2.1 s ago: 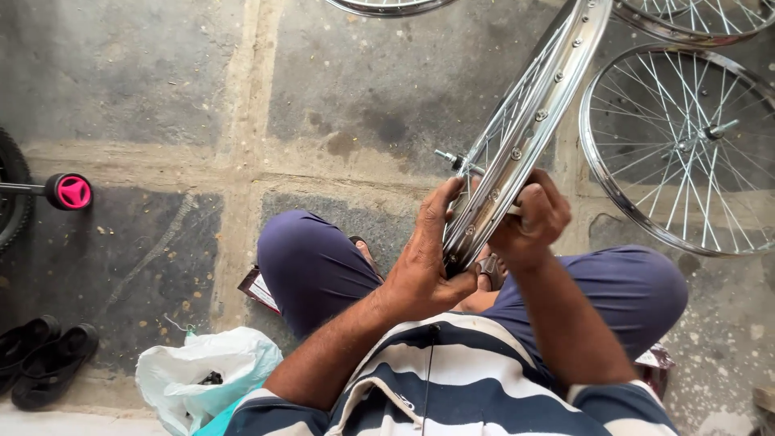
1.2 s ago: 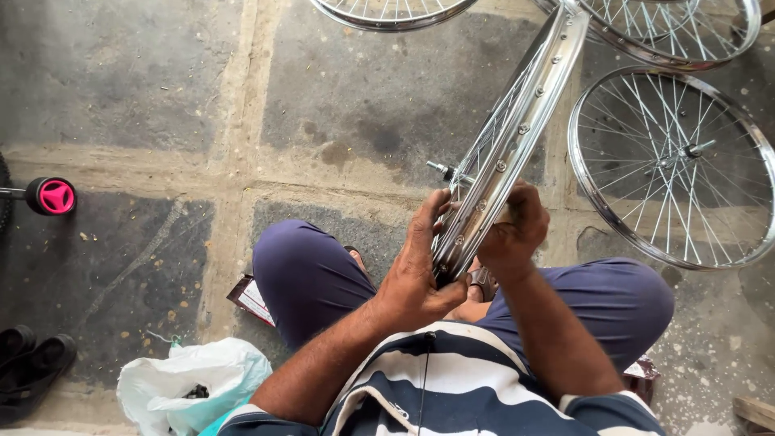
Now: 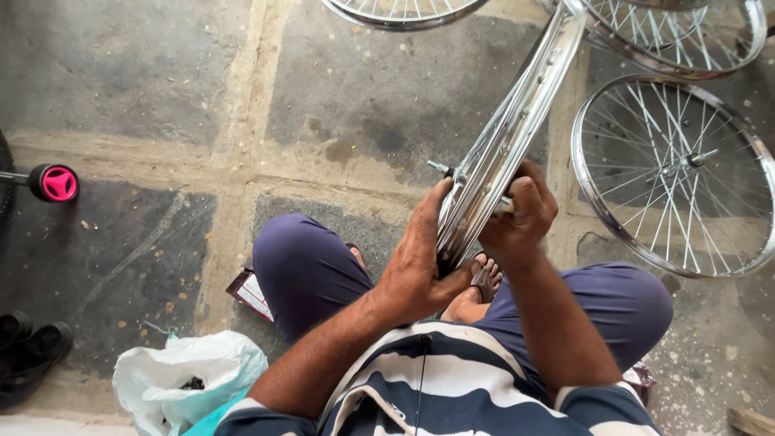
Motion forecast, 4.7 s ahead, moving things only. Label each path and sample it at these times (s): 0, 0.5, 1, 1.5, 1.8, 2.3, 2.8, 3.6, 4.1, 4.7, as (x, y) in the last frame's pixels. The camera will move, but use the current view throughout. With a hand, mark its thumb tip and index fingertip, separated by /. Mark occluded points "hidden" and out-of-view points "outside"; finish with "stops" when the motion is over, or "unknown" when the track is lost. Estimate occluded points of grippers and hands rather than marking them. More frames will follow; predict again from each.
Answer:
chrome spoked bicycle wheel: (506, 145) (494, 146) (498, 146) (503, 156) (506, 153) (499, 151) (498, 150) (504, 157) (510, 161) (506, 151)
left hand: (474, 266)/(440, 182) (469, 267)/(430, 187) (465, 273)/(432, 187) (470, 273)/(437, 193) (468, 275)/(439, 196) (466, 270)/(430, 191) (461, 278)/(432, 195) (472, 279)/(435, 197) (462, 283)/(435, 199) (445, 292)/(437, 230)
right hand: (475, 191)/(495, 189) (466, 199)/(481, 171) (476, 188)/(488, 187) (473, 213)/(469, 181) (464, 211)/(459, 187) (494, 210)/(482, 191) (503, 210)/(503, 169) (458, 207)/(459, 183) (464, 194)/(460, 179) (506, 172)/(501, 161)

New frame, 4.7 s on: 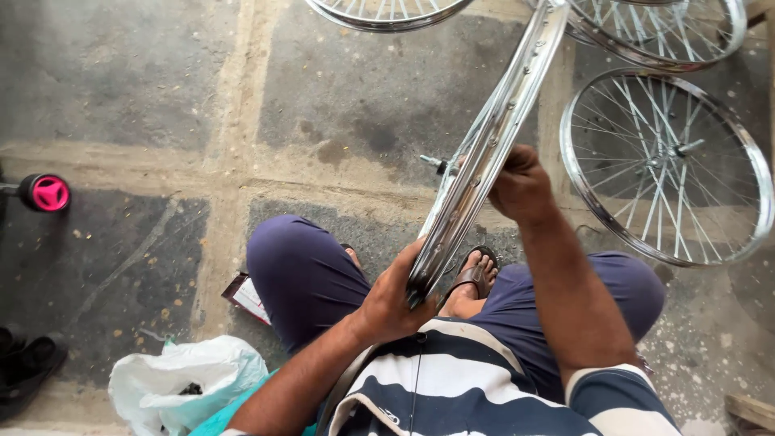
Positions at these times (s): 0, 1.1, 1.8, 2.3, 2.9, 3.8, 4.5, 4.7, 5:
chrome spoked bicycle wheel: (492, 145) (486, 147) (479, 143) (481, 143) (465, 146) (473, 131) (473, 142) (477, 148) (479, 139)
small metal spoke wrench: hidden hidden hidden hidden (477, 191) hidden hidden (480, 211) hidden
left hand: (439, 288)/(428, 227) (466, 268)/(413, 186) (460, 268)/(415, 187) (457, 265)/(414, 191) (441, 253)/(426, 173) (453, 261)/(406, 176) (457, 267)/(409, 183) stops
right hand: (493, 166)/(487, 155) (449, 185)/(448, 174) (456, 197)/(465, 165) (465, 207)/(479, 186) (476, 197)/(479, 182) (487, 187)/(477, 152) (448, 192)/(462, 169) (467, 207)/(463, 172) (458, 197)/(474, 163)

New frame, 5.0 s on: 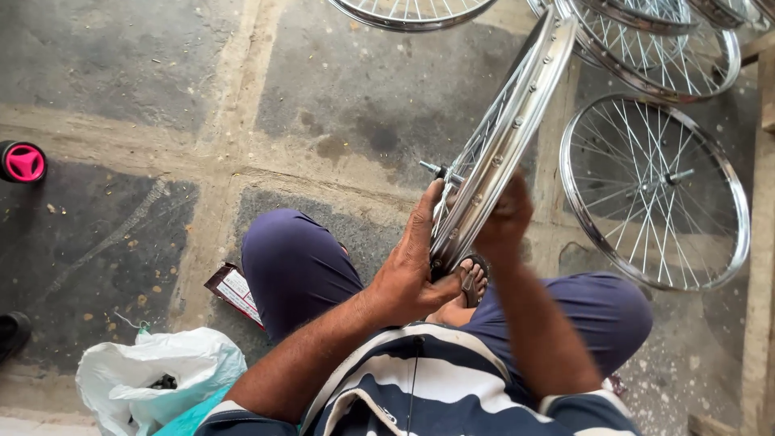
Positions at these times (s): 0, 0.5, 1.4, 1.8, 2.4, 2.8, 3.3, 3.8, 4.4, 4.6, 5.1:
chrome spoked bicycle wheel: (499, 148) (501, 151) (489, 150) (481, 152) (491, 157) (503, 159) (502, 150) (503, 152) (501, 151) (503, 159) (504, 159)
small metal spoke wrench: hidden hidden hidden (479, 204) hidden hidden hidden hidden (502, 218) hidden hidden
left hand: (464, 270)/(429, 183) (463, 273)/(429, 183) (449, 282)/(431, 210) (445, 265)/(439, 179) (469, 280)/(420, 187) (471, 278)/(430, 191) (454, 276)/(422, 191) (465, 281)/(433, 194) stops
right hand: (467, 204)/(487, 171) (473, 186)/(477, 172) (479, 191)/(492, 164) (467, 214)/(469, 191) (462, 214)/(472, 190) (460, 207)/(469, 183) (499, 197)/(487, 175) (495, 214)/(502, 183) (467, 196)/(490, 191) (489, 226)/(491, 185) (498, 213)/(479, 196)

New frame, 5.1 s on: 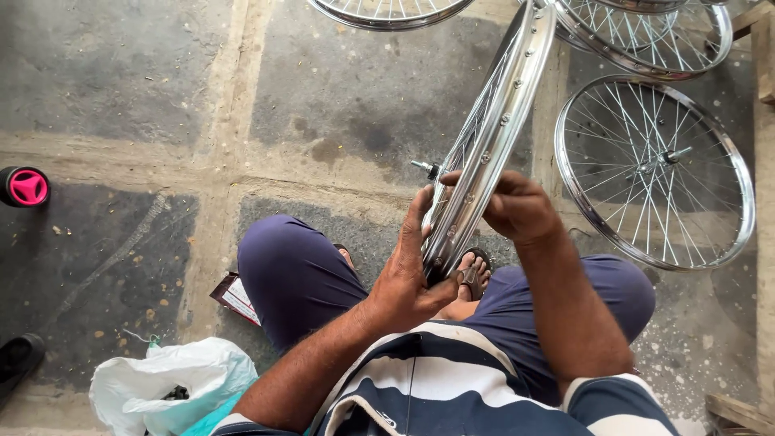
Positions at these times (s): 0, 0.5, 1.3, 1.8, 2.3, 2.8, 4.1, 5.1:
left hand: (459, 274)/(415, 190) (442, 296)/(430, 230) (469, 254)/(418, 165) (476, 261)/(420, 168) (477, 258)/(421, 165) (471, 255)/(422, 164) (467, 264)/(425, 170) (457, 249)/(437, 160)
right hand: (487, 201)/(467, 185) (481, 187)/(476, 170) (467, 177)/(476, 164) (476, 193)/(484, 154) (477, 172)/(482, 141) (491, 195)/(470, 165) (481, 205)/(487, 185) (460, 216)/(464, 191)

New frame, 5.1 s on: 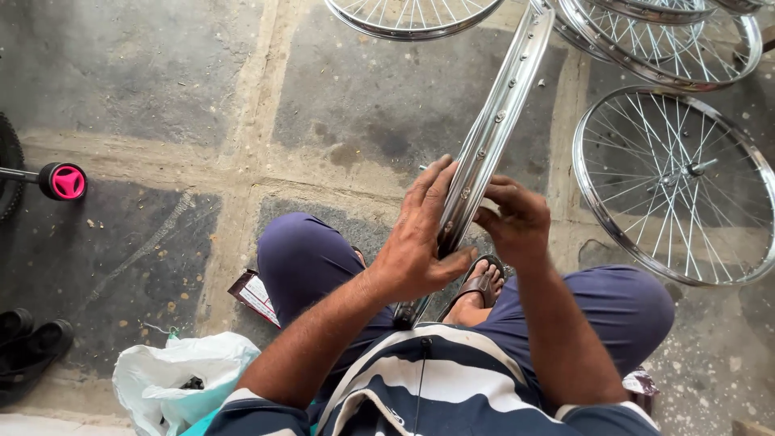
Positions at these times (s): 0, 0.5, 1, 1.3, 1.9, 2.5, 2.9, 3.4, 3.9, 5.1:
chrome spoked bicycle wheel: (484, 150) (494, 141) (495, 138) (488, 142) (503, 144) (501, 145) (496, 144) (499, 144) (488, 156) (491, 152)
left hand: (467, 251)/(449, 162) (468, 277)/(429, 191) (464, 274)/(421, 186) (461, 271)/(421, 188) (451, 283)/(428, 192) (455, 282)/(417, 189) (451, 280)/(422, 188) (457, 272)/(432, 180) (444, 261)/(439, 186) (458, 262)/(433, 178)
right hand: (473, 220)/(477, 195) (455, 195)/(482, 173) (461, 179)/(464, 159) (483, 198)/(475, 170) (503, 208)/(482, 183) (453, 188)/(458, 173) (468, 195)/(495, 186) (485, 202)/(488, 184) (485, 199)/(495, 182) (469, 173)/(485, 146)

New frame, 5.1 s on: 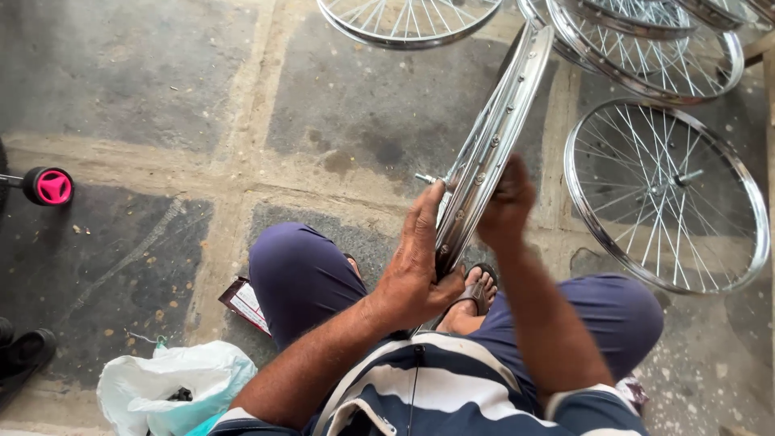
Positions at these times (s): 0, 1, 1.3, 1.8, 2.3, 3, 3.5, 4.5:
chrome spoked bicycle wheel: (489, 160) (483, 161) (491, 157) (494, 157) (495, 155) (495, 158) (498, 159) (506, 168)
left hand: (458, 269)/(432, 185) (449, 267)/(436, 181) (451, 270)/(426, 184) (460, 277)/(428, 190) (465, 277)/(427, 190) (463, 277)/(428, 193) (473, 276)/(433, 193) (459, 283)/(433, 195)
right hand: (467, 180)/(483, 154) (496, 195)/(501, 180) (491, 185)/(483, 167) (478, 198)/(487, 178) (470, 182)/(485, 180) (485, 211)/(472, 191) (509, 205)/(509, 172) (489, 205)/(479, 184)

